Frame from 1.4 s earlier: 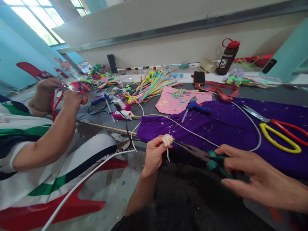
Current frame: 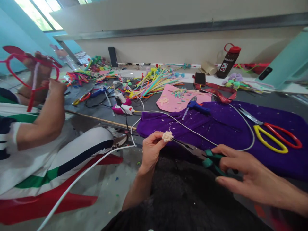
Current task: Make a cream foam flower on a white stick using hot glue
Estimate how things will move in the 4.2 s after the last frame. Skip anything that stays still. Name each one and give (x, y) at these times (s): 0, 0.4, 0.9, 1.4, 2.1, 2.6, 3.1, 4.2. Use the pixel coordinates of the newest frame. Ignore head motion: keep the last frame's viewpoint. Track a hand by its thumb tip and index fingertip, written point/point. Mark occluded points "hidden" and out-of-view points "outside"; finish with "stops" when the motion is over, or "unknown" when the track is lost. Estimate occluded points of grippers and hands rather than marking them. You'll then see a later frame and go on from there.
green-handled needle-nose pliers: (205, 157) (204, 155) (203, 154) (202, 154) (206, 155) (206, 154) (207, 154) (198, 150)
right hand: (219, 179)/(233, 182) (219, 178)/(230, 180) (218, 177)/(230, 180) (217, 177)/(228, 179) (224, 176)/(236, 179) (223, 174)/(236, 176) (221, 174)/(235, 176) (208, 170)/(221, 173)

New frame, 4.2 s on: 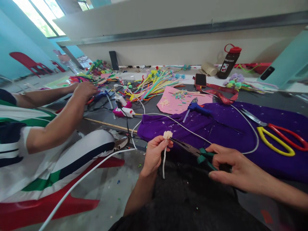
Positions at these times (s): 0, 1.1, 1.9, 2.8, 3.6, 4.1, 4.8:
cream flower on a white stem: (167, 136) (171, 140) (171, 137) (174, 138) stops
green-handled needle-nose pliers: (200, 154) (204, 158) (205, 158) (204, 158) (204, 156) (204, 158) (206, 159)
right hand: (211, 175)/(225, 178) (215, 174)/(232, 175) (220, 180)/(235, 181) (216, 176)/(231, 178) (216, 175)/(231, 176) (216, 177)/(230, 179) (217, 176)/(233, 179)

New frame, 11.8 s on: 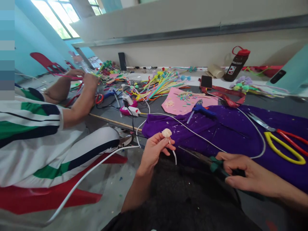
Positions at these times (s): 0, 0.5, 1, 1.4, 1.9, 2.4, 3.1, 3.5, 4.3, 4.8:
cream flower on a white stem: (167, 134) (163, 130) (169, 133) (172, 135) (174, 136) (174, 136) (174, 135) (175, 137) (167, 134) (168, 133)
green-handled needle-nose pliers: (213, 163) (205, 157) (204, 152) (204, 154) (204, 155) (204, 155) (204, 154) (206, 156) (208, 156) (202, 151)
right hand: (226, 182)/(240, 183) (218, 176)/(231, 177) (214, 172)/(226, 174) (215, 174)/(227, 176) (215, 175)/(226, 177) (215, 175)/(226, 177) (214, 172)/(226, 174) (215, 172)/(229, 174) (219, 174)/(234, 177) (212, 170)/(223, 173)

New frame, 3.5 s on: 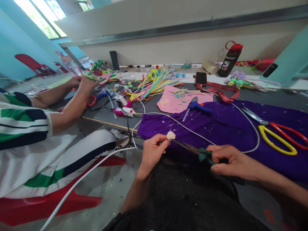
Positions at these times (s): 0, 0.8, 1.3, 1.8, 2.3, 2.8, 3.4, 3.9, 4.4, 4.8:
cream flower on a white stem: (171, 136) (163, 134) (163, 133) (166, 134) (167, 134) (168, 135) (168, 136) (156, 128) (148, 122) (148, 120)
green-handled needle-nose pliers: (202, 153) (204, 155) (198, 150) (198, 151) (199, 152) (199, 152) (201, 152) (207, 158) stops
left hand: (168, 140)/(169, 142) (166, 139)/(164, 139) (166, 137)/(164, 138) (168, 139)/(165, 139) (169, 139)/(166, 140) (169, 139)/(167, 140) (168, 141)/(167, 141) (158, 132)/(159, 134) (150, 127)/(154, 128) (149, 126)/(154, 126)
right hand: (211, 169)/(225, 171) (216, 171)/(230, 174) (208, 168)/(219, 170) (209, 169)/(220, 171) (209, 170)/(220, 171) (209, 168)/(222, 169) (212, 163)/(226, 165) (220, 174)/(234, 175) stops

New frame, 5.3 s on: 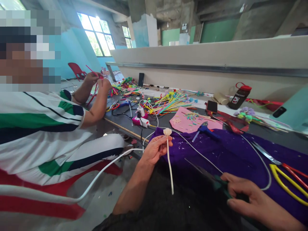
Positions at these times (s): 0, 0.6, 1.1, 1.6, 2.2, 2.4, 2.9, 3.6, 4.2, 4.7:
cream flower on a white stem: (167, 133) (173, 137) (179, 139) (180, 141) (178, 136) (181, 131) (183, 129) (193, 135) (195, 146) (194, 146)
green-handled needle-nose pliers: (216, 181) (218, 178) (260, 140) (232, 133) (235, 136) stops
left hand: (168, 137)/(171, 139) (174, 143)/(175, 144) (180, 145)/(180, 146) (182, 147)/(182, 148) (180, 141)/(183, 142) (184, 137)/(186, 136) (187, 136)/(185, 135) (188, 138)/(195, 135) (199, 152)/(196, 137) (198, 153)/(197, 142)
right hand: (227, 202)/(242, 207) (228, 198)/(243, 203) (266, 155)/(275, 162) (233, 139)/(237, 143) (198, 164)/(195, 158) (184, 145)/(182, 142) (186, 141)/(186, 145) (199, 146)/(197, 150) (199, 157)/(196, 161) (199, 161)/(198, 161)

